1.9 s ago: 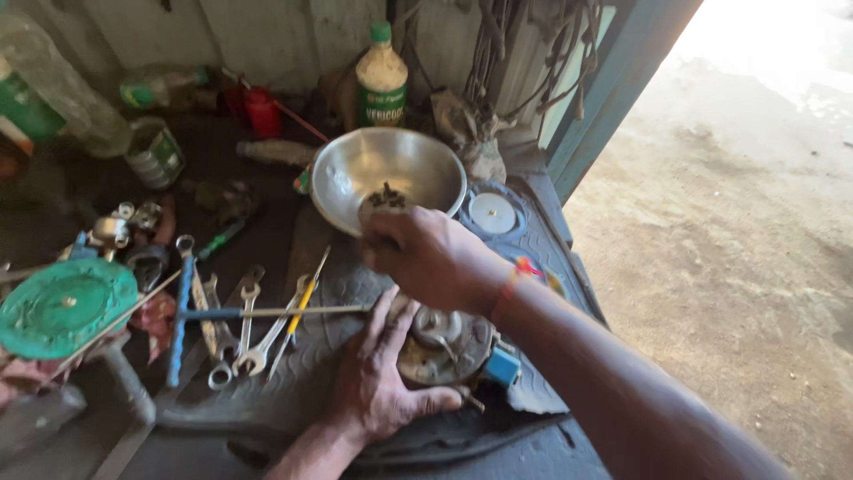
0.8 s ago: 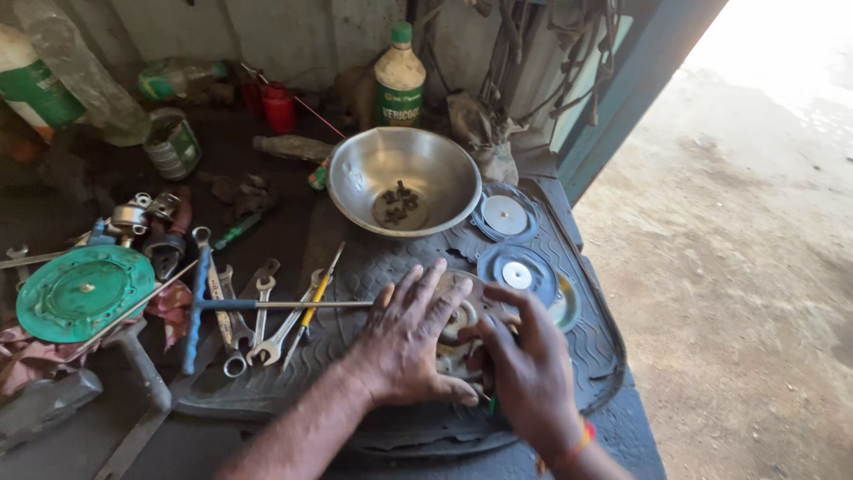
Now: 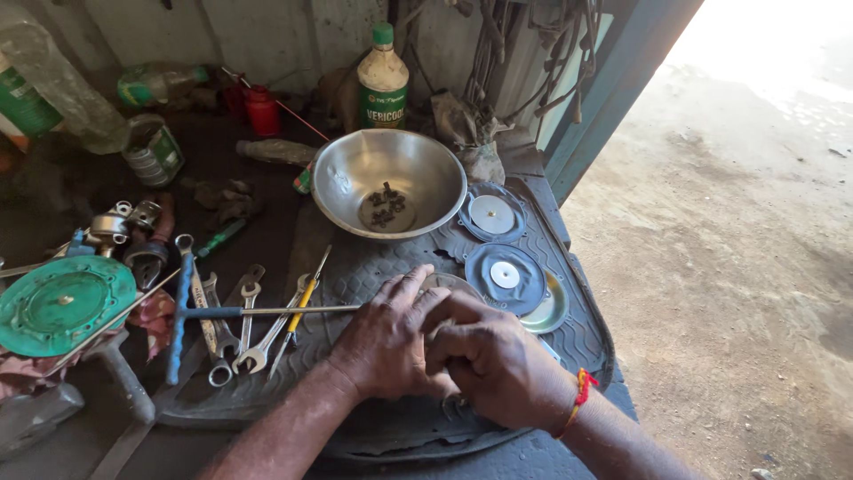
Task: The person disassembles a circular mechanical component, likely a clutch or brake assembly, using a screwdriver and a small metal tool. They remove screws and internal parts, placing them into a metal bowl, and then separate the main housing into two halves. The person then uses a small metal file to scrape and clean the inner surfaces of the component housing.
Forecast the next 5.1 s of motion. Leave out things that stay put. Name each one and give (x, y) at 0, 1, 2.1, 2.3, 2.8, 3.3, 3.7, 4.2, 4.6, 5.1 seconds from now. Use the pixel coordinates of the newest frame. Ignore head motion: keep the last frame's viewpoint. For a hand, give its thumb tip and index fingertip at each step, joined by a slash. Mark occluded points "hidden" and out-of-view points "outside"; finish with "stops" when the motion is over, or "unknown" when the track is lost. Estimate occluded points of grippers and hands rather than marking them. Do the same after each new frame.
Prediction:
round perforated metal cover with bent tube: (444, 309) (443, 320) (312, 295) (309, 300) (301, 304) stops
metal coil spring: hidden hidden (437, 324) (437, 324) (437, 324) (399, 292) (302, 250) (382, 201) (378, 212) (378, 212)
shiny iridescent metal lid: (545, 307) (545, 307) (545, 307) (545, 307) (545, 307) (545, 307) (545, 307) (545, 307) (545, 307) (530, 316)
left hand: (451, 387)/(448, 285) (464, 388)/(443, 287) (343, 341)/(314, 261) (338, 347)/(310, 265) (380, 324)/(377, 268) (432, 300)/(404, 261) (332, 253)/(308, 204) (391, 211)/(383, 181) (430, 286)/(415, 257) (412, 320)/(396, 289)
right hand: (447, 367)/(431, 368) (464, 366)/(457, 343) (543, 340)/(543, 335) (530, 367)/(538, 351) (521, 364)/(528, 346) (530, 360)/(534, 342) (531, 357)/(537, 341) (524, 354)/(529, 341) (519, 358)/(520, 336) (536, 279)/(548, 277)

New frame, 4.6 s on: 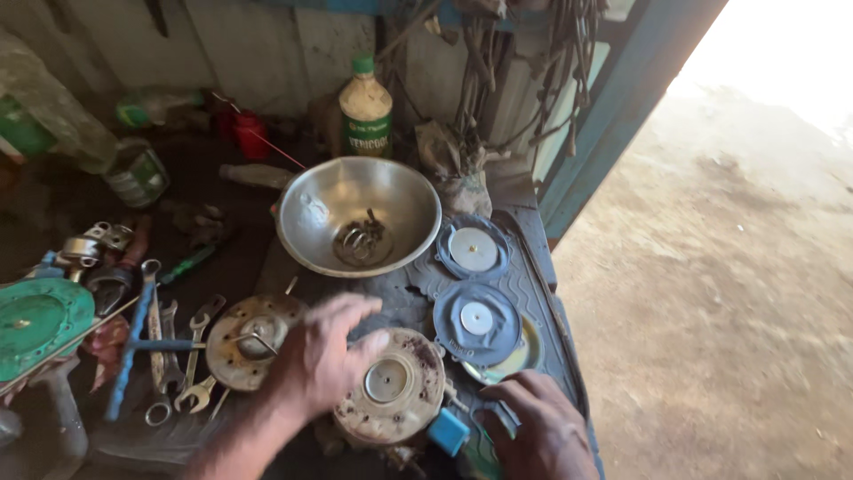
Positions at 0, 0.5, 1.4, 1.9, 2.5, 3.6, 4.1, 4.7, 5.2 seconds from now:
blue rubber diaphragm with small metal disc: (476, 320) (477, 323) (486, 266) (483, 254) stops
shiny iridescent metal lid: (513, 356) (507, 365) (532, 292) (549, 319) (495, 308) stops
tan diaphragm with blue underside: (389, 383) (389, 383) (389, 383) (389, 383) (389, 383) (398, 394) (406, 400) (410, 399) (388, 391)
left hand: (383, 336)/(374, 301) (372, 365)/(363, 328) (390, 336)/(390, 320) (388, 339)/(384, 326) (388, 350)/(381, 341) (398, 458)/(372, 325) (405, 468)/(387, 322) (410, 464)/(396, 320) (411, 459)/(388, 317)
right hand: (482, 416)/(486, 392) (516, 324)/(533, 322) (553, 263)/(552, 265) (592, 298)/(586, 302) (530, 289)/(526, 288) (416, 370)/(426, 362) (421, 368)/(435, 368) (419, 367)/(434, 361) (399, 367)/(414, 339)

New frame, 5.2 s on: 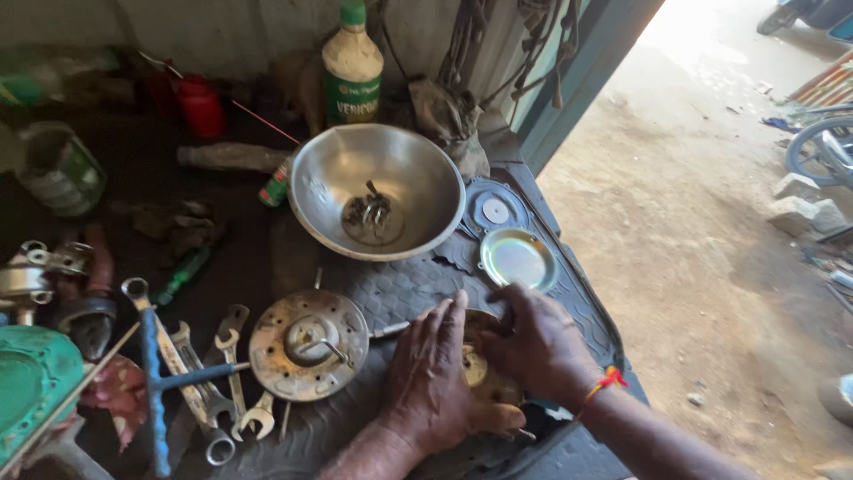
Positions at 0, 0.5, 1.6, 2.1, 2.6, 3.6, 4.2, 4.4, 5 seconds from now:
tan diaphragm with blue underside: (480, 365) (474, 361) (520, 364) (509, 373) (502, 377) (536, 397) (508, 384) (507, 385) (497, 383)
left hand: (517, 424)/(452, 292) (509, 418)/(471, 304) (449, 337)/(440, 326) (434, 330)/(422, 335) (432, 328)/(420, 314) (442, 381)/(448, 359) (459, 433)/(455, 382) (466, 411)/(456, 389) (458, 365)/(440, 380)
right hand: (482, 339)/(488, 309) (481, 365)/(481, 357) (501, 356)/(504, 324) (504, 346)/(503, 326) (501, 337)/(503, 321) (509, 428)/(513, 364) (503, 439)/(508, 374) (501, 441)/(505, 377) (499, 387)/(509, 373)

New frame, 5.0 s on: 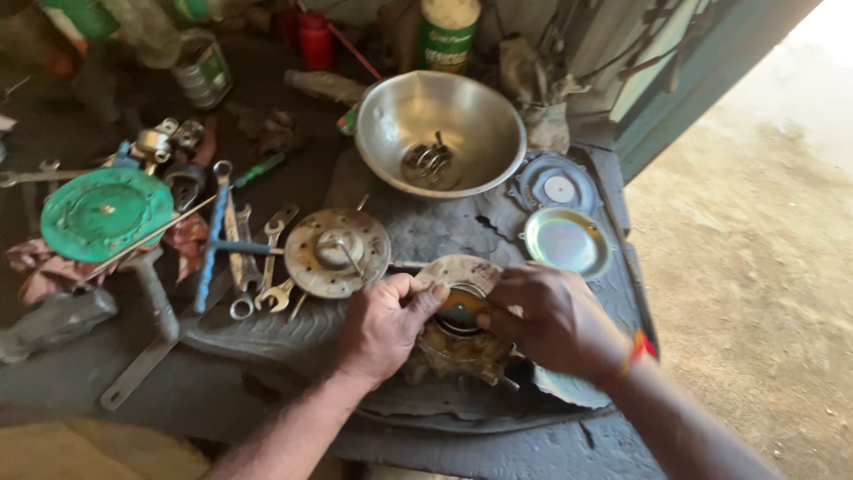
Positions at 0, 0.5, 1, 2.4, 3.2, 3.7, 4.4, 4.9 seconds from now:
tan diaphragm with blue underside: (460, 291) (458, 305) (447, 293) (437, 300) (438, 318) (441, 306) (432, 310) (463, 246)
left hand: (451, 291)/(436, 306) (444, 307)/(431, 317) (455, 338)/(437, 324) (425, 345)/(391, 252) (427, 273)/(410, 274) (412, 274)/(395, 281) (426, 267)/(413, 260) (442, 215)/(433, 218)
right hand: (483, 323)/(499, 316) (494, 349)/(476, 300) (469, 304)/(472, 288) (444, 359)/(443, 341) (490, 325)/(497, 289) (499, 323)/(506, 282) (490, 334)/(495, 288) (474, 279)/(482, 284)

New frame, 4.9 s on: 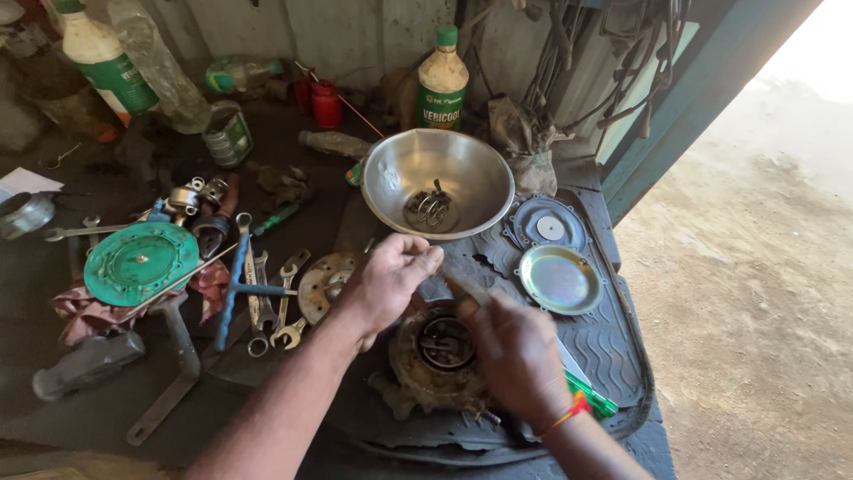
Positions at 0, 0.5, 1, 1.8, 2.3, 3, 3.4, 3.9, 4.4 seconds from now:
tan diaphragm with blue underside: (457, 281) (590, 369) (595, 383) (596, 266) (516, 231) stops
round metal housing with blue solenoid: (441, 352) (441, 352) (485, 359) (478, 352) (474, 335) (702, 387) (737, 416) (673, 454) (682, 477)
green-handled screwdriver: (589, 397) (589, 397) (589, 397) (589, 397) (589, 397) (600, 396) (607, 395) (560, 381) (550, 378)
left hand: (437, 254)/(430, 258) (425, 397)/(377, 337) (456, 431)/(429, 313) (438, 412)/(424, 301) (440, 388)/(423, 290) (670, 433)/(668, 324) (581, 428)/(610, 382) (548, 380)/(555, 368) (539, 376)/(543, 366)
right hand: (468, 311)/(476, 316) (632, 362)/(615, 348) (640, 383)/(620, 363) (632, 267)/(623, 254) (551, 310)/(542, 307) (810, 449)/(707, 409) outside/(758, 453) outside outside

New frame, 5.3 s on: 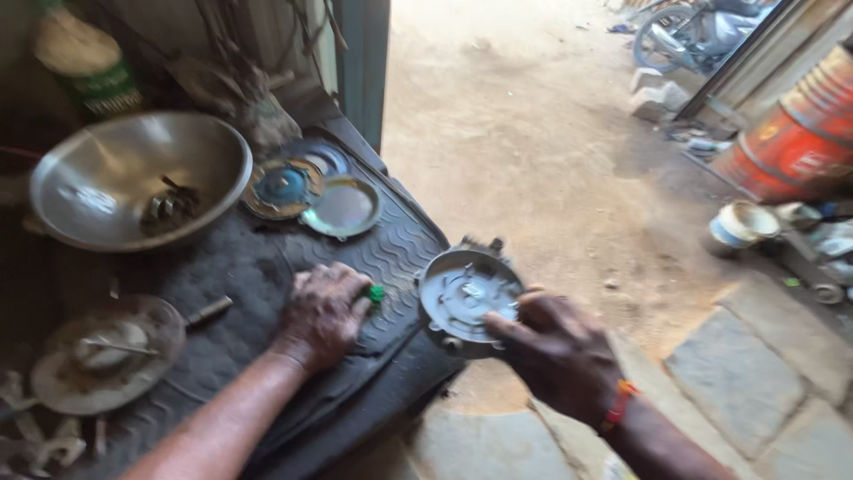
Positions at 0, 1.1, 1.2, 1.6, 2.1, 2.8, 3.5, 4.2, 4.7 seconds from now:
round metal housing with blue solenoid: (471, 300) (488, 250) (391, 272) (221, 328) (237, 345) (232, 322) stops
green-handled screwdriver: (375, 293) (225, 336) (197, 373) (133, 461) stops
flat metal blade: (318, 308) (318, 308) (318, 308) (318, 308) (318, 308) (318, 308) (316, 295) (322, 277) (322, 277)
dark greasy rag: hidden hidden hidden hidden hidden hidden outside (192, 447) (285, 391)
left hand: (371, 299)/(369, 284) (248, 332)/(243, 311) (223, 373)/(212, 343) (142, 404)/(159, 389) (167, 371)/(177, 356) (16, 256)/outside outside (169, 434)/(161, 410) (308, 435)/(301, 418)
right hand: (495, 349)/(488, 319) (503, 322)/(500, 281) (439, 300)/(428, 297) (268, 333)/(244, 333) (269, 389)/(259, 397) (306, 387)/(302, 370) (338, 308)/(347, 298) (320, 324)/(318, 294) (336, 368)/(289, 378)

